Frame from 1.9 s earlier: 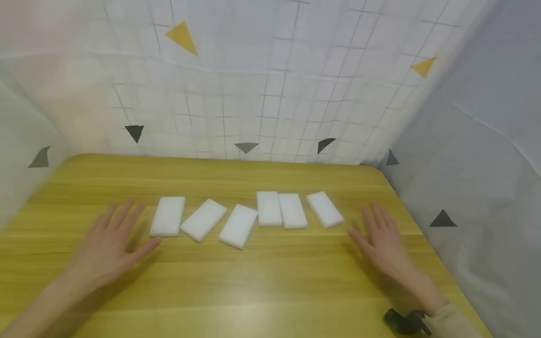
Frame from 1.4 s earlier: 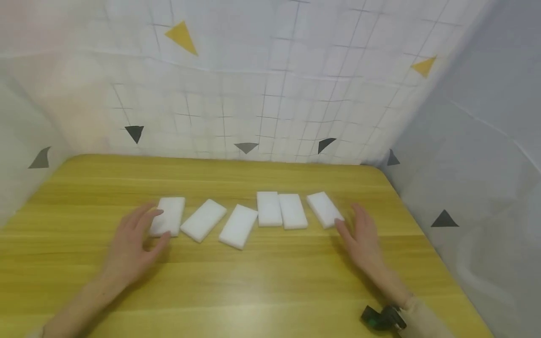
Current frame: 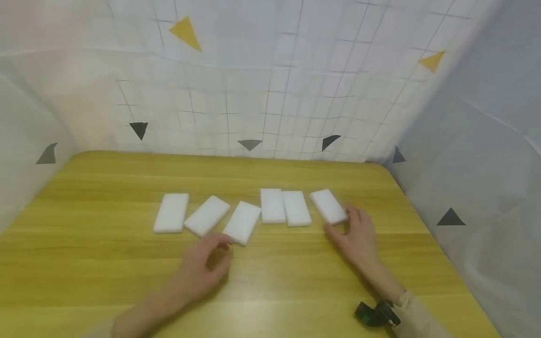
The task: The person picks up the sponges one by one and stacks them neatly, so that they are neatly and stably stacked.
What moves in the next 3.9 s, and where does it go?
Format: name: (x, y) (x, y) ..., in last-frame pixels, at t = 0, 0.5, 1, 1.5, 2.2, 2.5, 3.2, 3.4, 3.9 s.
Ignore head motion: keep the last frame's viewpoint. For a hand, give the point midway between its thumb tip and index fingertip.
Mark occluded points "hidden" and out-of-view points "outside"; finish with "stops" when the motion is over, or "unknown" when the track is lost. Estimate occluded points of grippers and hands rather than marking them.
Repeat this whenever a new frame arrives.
white rectangular sponge: (329, 207) (330, 207) (325, 203) (303, 220) (280, 245) (274, 255) (270, 259) stops
left hand: (237, 250) (248, 259) (249, 259) stops
right hand: (342, 218) (344, 218) (342, 217) (323, 229) (304, 249) (298, 257) (294, 260) (295, 256) (318, 227)

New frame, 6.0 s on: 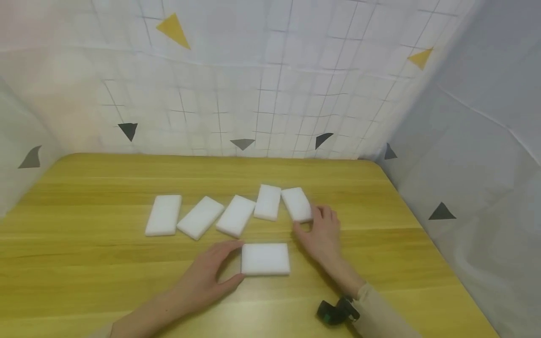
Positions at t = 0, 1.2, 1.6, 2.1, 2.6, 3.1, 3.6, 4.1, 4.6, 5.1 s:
white rectangular sponge: (298, 205) (315, 207) (314, 207) (310, 213) (308, 214) (308, 213) (304, 213) (299, 216) (289, 226) (279, 236)
right hand: (308, 215) (332, 220) (332, 221) (327, 227) (327, 227) (326, 225) (323, 226) (319, 228) (312, 234) (305, 246)

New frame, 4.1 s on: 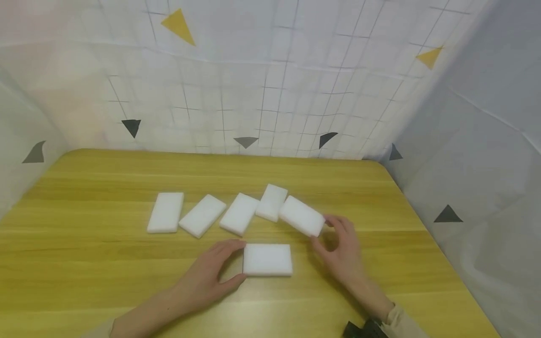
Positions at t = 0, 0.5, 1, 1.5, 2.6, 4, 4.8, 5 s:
white rectangular sponge: (267, 260) (268, 260) hidden hidden (268, 272) stops
white rectangular sponge: (302, 216) (291, 226) (282, 236) (276, 246) hidden (269, 256) stops
right hand: (322, 229) (315, 235) (307, 246) (301, 252) unknown

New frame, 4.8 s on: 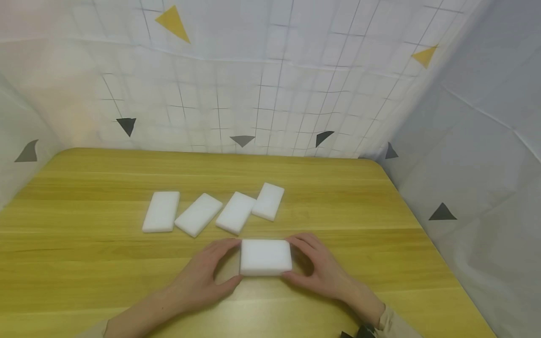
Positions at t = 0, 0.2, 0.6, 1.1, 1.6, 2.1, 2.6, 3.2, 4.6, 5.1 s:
white rectangular sponge: (268, 201) (268, 201) (268, 201) (268, 201) (268, 201) (268, 201) (268, 201) (272, 196) (256, 214) (244, 228)
white rectangular sponge: (236, 213) (236, 213) (238, 210) (237, 201) (236, 190) (236, 185) (236, 182) stops
white rectangular sponge: (198, 215) (198, 215) (198, 215) (198, 212) (198, 203) stops
left hand: (246, 258) (242, 255) (244, 247) (241, 235) (240, 223) (251, 216) (264, 209) (268, 205) (244, 222) (230, 237)

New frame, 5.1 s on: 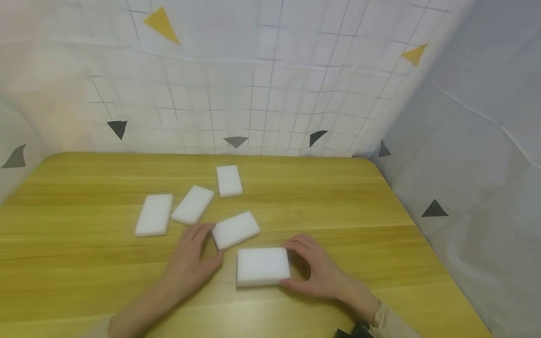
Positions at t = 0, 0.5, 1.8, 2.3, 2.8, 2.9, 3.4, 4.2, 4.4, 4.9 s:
white rectangular sponge: (263, 264) (263, 264) (263, 263) (263, 265) (266, 272) (266, 273) (263, 277) stops
white rectangular sponge: (236, 230) (229, 239) (236, 235) (244, 238) (259, 252) (261, 253) (263, 259) stops
left hand: (224, 238) (217, 248) (221, 244) (228, 247) (239, 260) (240, 261) (245, 264) stops

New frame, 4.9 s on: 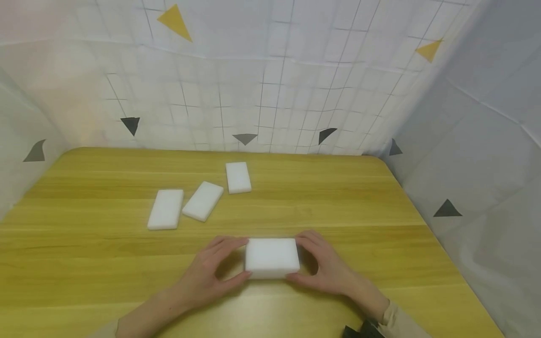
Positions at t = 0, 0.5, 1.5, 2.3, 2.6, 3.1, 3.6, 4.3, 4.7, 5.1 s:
white rectangular sponge: (238, 177) (238, 177) (238, 177) (238, 177) (238, 177) (238, 177) (244, 181) (249, 189) stops
left hand: (255, 258) (255, 258) (255, 258) (240, 222) (240, 207) (242, 194) (244, 197) stops

